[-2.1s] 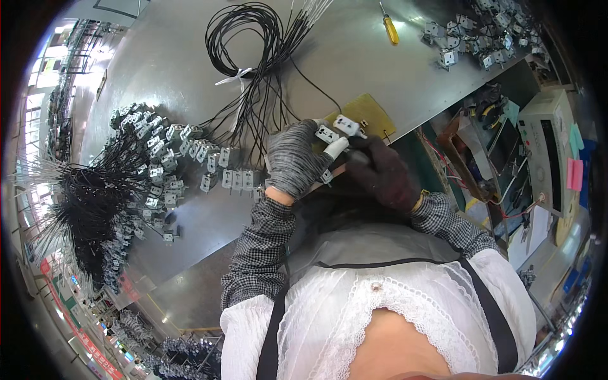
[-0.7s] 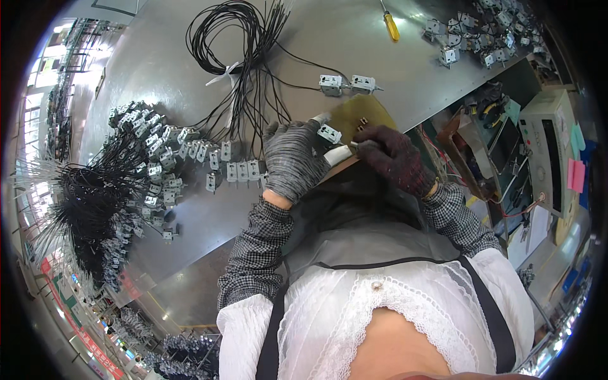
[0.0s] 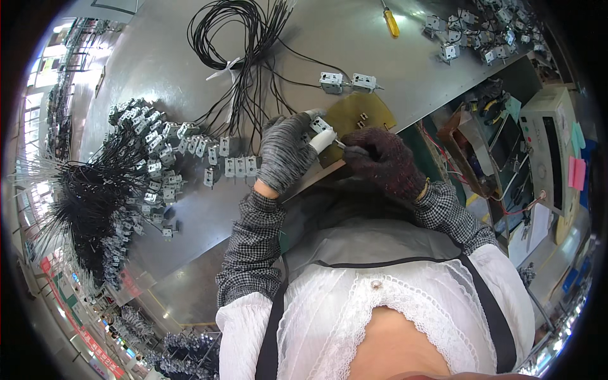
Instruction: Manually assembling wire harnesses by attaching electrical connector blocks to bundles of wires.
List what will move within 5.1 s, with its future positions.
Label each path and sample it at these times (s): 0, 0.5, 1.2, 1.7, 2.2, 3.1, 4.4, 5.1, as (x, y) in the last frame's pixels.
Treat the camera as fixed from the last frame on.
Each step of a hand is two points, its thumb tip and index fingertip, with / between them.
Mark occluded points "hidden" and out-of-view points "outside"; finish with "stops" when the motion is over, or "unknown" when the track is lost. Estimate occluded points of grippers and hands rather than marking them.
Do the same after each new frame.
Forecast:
small metal adjusting tool: (343, 146) (345, 155) (347, 151) (349, 147) (368, 145) hidden (350, 145) (345, 145)
left hand: (326, 136)/(322, 115) (333, 143)/(327, 118) (336, 139)/(326, 117) (317, 155)/(308, 131) (326, 139)/(322, 117) (335, 139)/(322, 118) (308, 137)/(289, 96) (316, 142)/(310, 118)
right hand: (351, 160)/(348, 141) (349, 162)/(339, 159) (346, 166)/(352, 141) (354, 172)/(347, 154) (375, 150)/(370, 142) (344, 167)/(335, 152) (368, 141)/(346, 148) (354, 151)/(353, 142)

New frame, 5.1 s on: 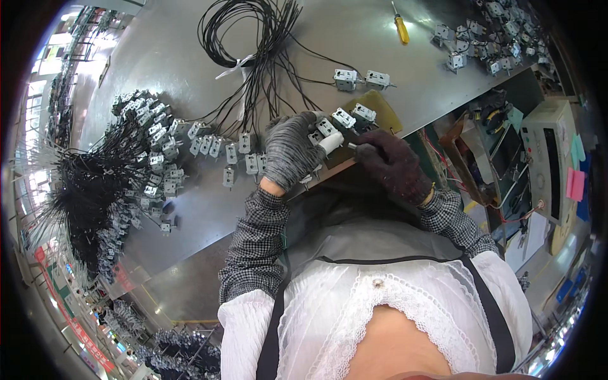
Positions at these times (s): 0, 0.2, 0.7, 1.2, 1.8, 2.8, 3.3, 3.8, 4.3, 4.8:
small metal adjusting tool: (353, 146) (348, 144) (350, 155) (349, 153) (348, 151) (346, 152) (346, 152) (347, 151) (348, 150) (382, 85)
left hand: (324, 142)/(319, 118) (331, 138)/(320, 115) (340, 144)/(327, 118) (342, 144)/(327, 121) (326, 155)/(317, 124) (334, 142)/(320, 119) (342, 144)/(324, 118) (340, 143)/(325, 119) (341, 142)/(321, 111) (338, 165)/(319, 137)
right hand: (362, 153)/(361, 144) (351, 159)/(352, 142) (351, 165)/(356, 147) (351, 162)/(349, 149) (357, 163)/(351, 151) (347, 163)/(348, 145) (350, 163)/(346, 151) (351, 160)/(345, 149) (364, 151)/(343, 156) (385, 100)/(376, 92)

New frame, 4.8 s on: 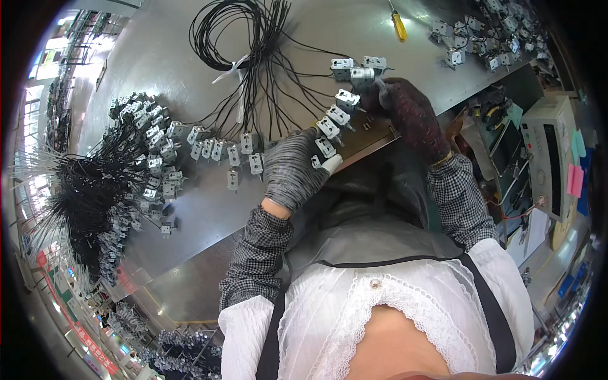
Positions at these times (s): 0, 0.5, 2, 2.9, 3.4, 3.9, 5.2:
small metal adjusting tool: (379, 83) (349, 122) (351, 148) (349, 152) (351, 140) (351, 113) (347, 154)
left hand: (336, 164)/(317, 136) (325, 162)/(311, 134) (329, 136)/(318, 118) (337, 140)/(322, 120) (332, 136)/(321, 113) (331, 151)/(316, 129) (338, 143)/(321, 123)
right hand: (383, 98)/(374, 90) (359, 136)/(347, 140) (359, 164)/(357, 145) (353, 163)/(354, 149) (359, 166)/(351, 157) (356, 136)/(354, 129) (350, 165)/(349, 153)

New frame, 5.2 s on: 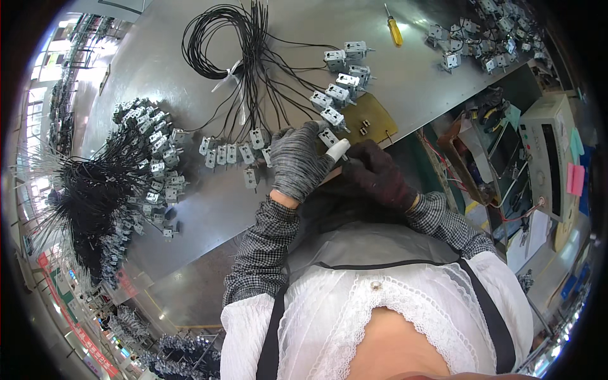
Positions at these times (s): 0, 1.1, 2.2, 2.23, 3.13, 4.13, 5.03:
small metal adjusting tool: (346, 159) (341, 132) (346, 156) (348, 157) hidden hidden hidden
left hand: (337, 148)/(320, 128) (319, 160)/(303, 134) (334, 148)/(323, 125) (335, 148)/(323, 125) (345, 148)/(326, 125) (339, 142)/(326, 122) (345, 146)/(326, 124)
right hand: (348, 169)/(348, 157) (353, 136)/(340, 134) (349, 176)/(350, 157) (351, 176)/(351, 157) (354, 167)/(355, 153) (357, 158)/(354, 145) (351, 165)/(351, 156)

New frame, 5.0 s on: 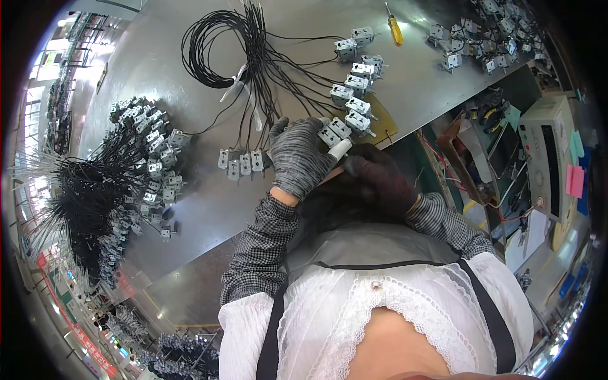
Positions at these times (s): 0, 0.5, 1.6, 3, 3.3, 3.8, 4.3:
small metal adjusting tool: hidden (347, 152) (350, 157) (343, 158) (345, 154) (345, 154) (339, 165)
left hand: (343, 145)/(324, 124) (337, 159)/(317, 118) (322, 163)/(319, 129) (331, 151)/(324, 122) (333, 147)/(325, 119) (335, 146)/(324, 120) (315, 144)/(298, 124)
right hand: (350, 165)/(349, 156) (358, 165)/(346, 165) (360, 160)/(355, 149) (345, 173)/(351, 154) (350, 163)/(345, 160) (350, 169)/(353, 146) (351, 169)/(343, 171)

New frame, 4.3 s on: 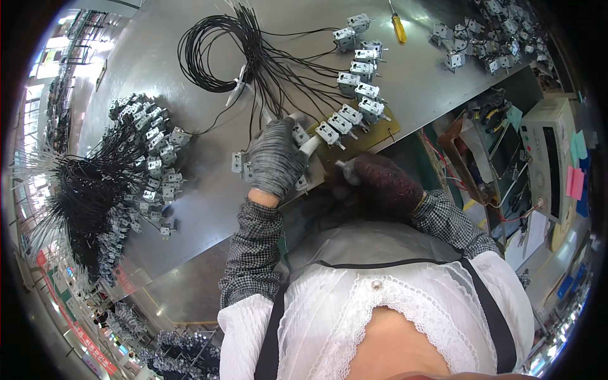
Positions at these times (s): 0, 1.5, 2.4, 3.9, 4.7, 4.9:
small metal adjusting tool: (340, 164) hidden hidden (357, 136) hidden hidden
left hand: (316, 142)/(298, 122) (340, 141)/(327, 119) (344, 141)/(327, 120) (336, 133)/(318, 115) (339, 133)/(321, 118) (341, 139)/(322, 125)
right hand: (353, 168)/(344, 170) (352, 173)/(350, 153) (351, 170)/(342, 161) (365, 139)/(361, 129) (349, 162)/(348, 146) (352, 156)/(345, 159)

